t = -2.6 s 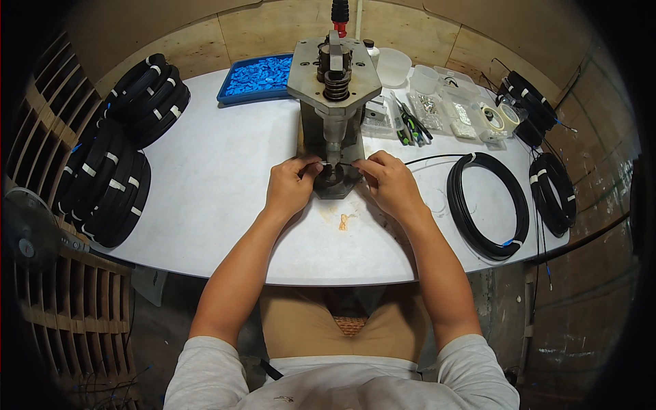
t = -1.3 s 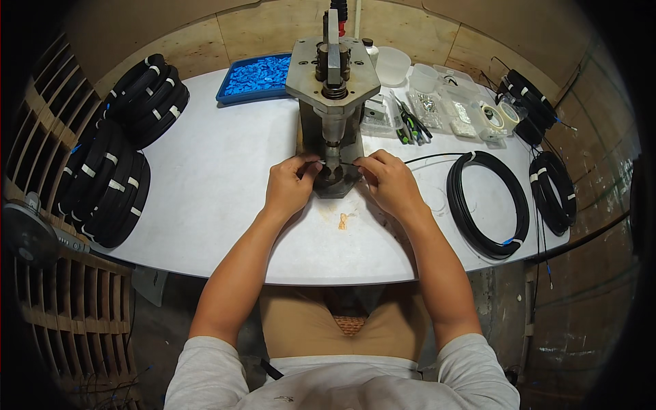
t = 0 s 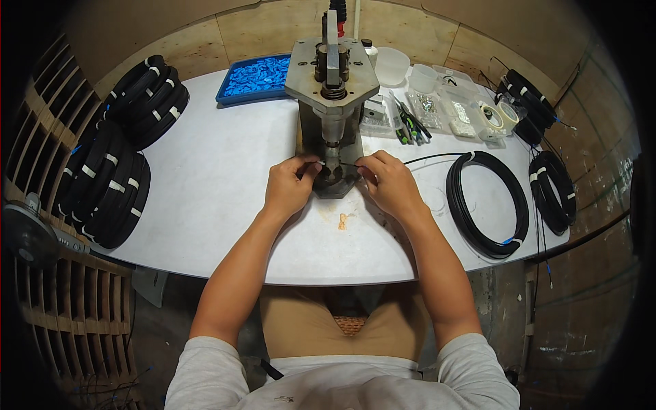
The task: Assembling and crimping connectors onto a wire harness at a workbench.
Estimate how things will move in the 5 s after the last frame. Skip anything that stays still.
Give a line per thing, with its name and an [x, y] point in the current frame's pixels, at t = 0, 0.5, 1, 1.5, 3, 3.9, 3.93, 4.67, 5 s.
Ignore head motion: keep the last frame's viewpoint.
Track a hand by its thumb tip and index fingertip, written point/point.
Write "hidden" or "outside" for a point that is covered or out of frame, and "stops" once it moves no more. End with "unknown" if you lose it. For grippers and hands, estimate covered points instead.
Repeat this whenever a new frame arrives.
small white and metal cable connector: [326, 162] [325, 163] [326, 162] [326, 163] [325, 163] [326, 160] [326, 160] [330, 180] [332, 188]

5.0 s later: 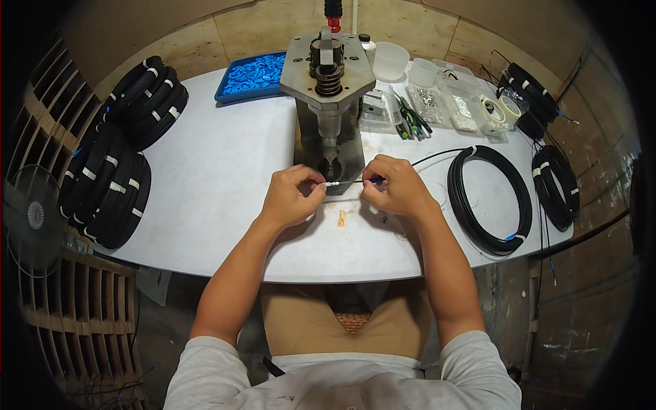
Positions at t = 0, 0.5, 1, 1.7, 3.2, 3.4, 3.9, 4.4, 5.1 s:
small white and metal cable connector: [331, 184] [331, 184] [332, 184] [331, 184] [333, 183] [333, 183] [333, 184] [354, 165] [474, 39]

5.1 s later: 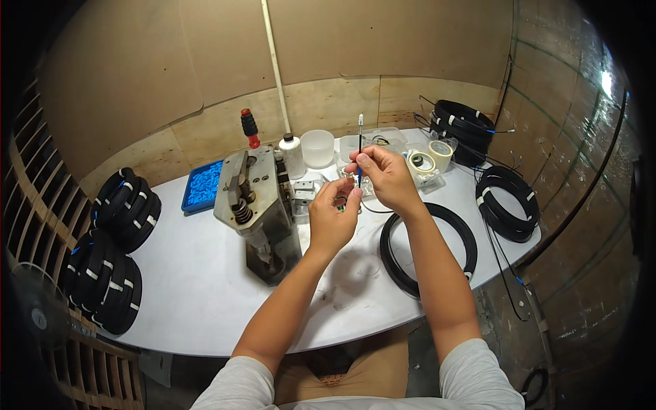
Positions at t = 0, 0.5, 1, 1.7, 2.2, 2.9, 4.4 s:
coiled black cable with white tape: [428, 251] [428, 251] [428, 251] [422, 251] [406, 252] [394, 263] [391, 259]
small white and metal cable connector: [361, 120] [371, 123] [370, 129] [373, 124] [377, 125] [379, 124] [344, 120]
left hand: [357, 191]/[352, 182] [368, 180]/[365, 182] [362, 183]/[360, 186] [361, 177]/[359, 178] [358, 177]/[356, 177] [357, 175]/[356, 173] [351, 171]/[352, 169]
right hand: [360, 155]/[351, 159] [367, 150]/[359, 157] [376, 163]/[366, 171] [438, 210]/[436, 208] [443, 227]/[443, 227] [437, 255]/[440, 253] [345, 143]/[338, 154]

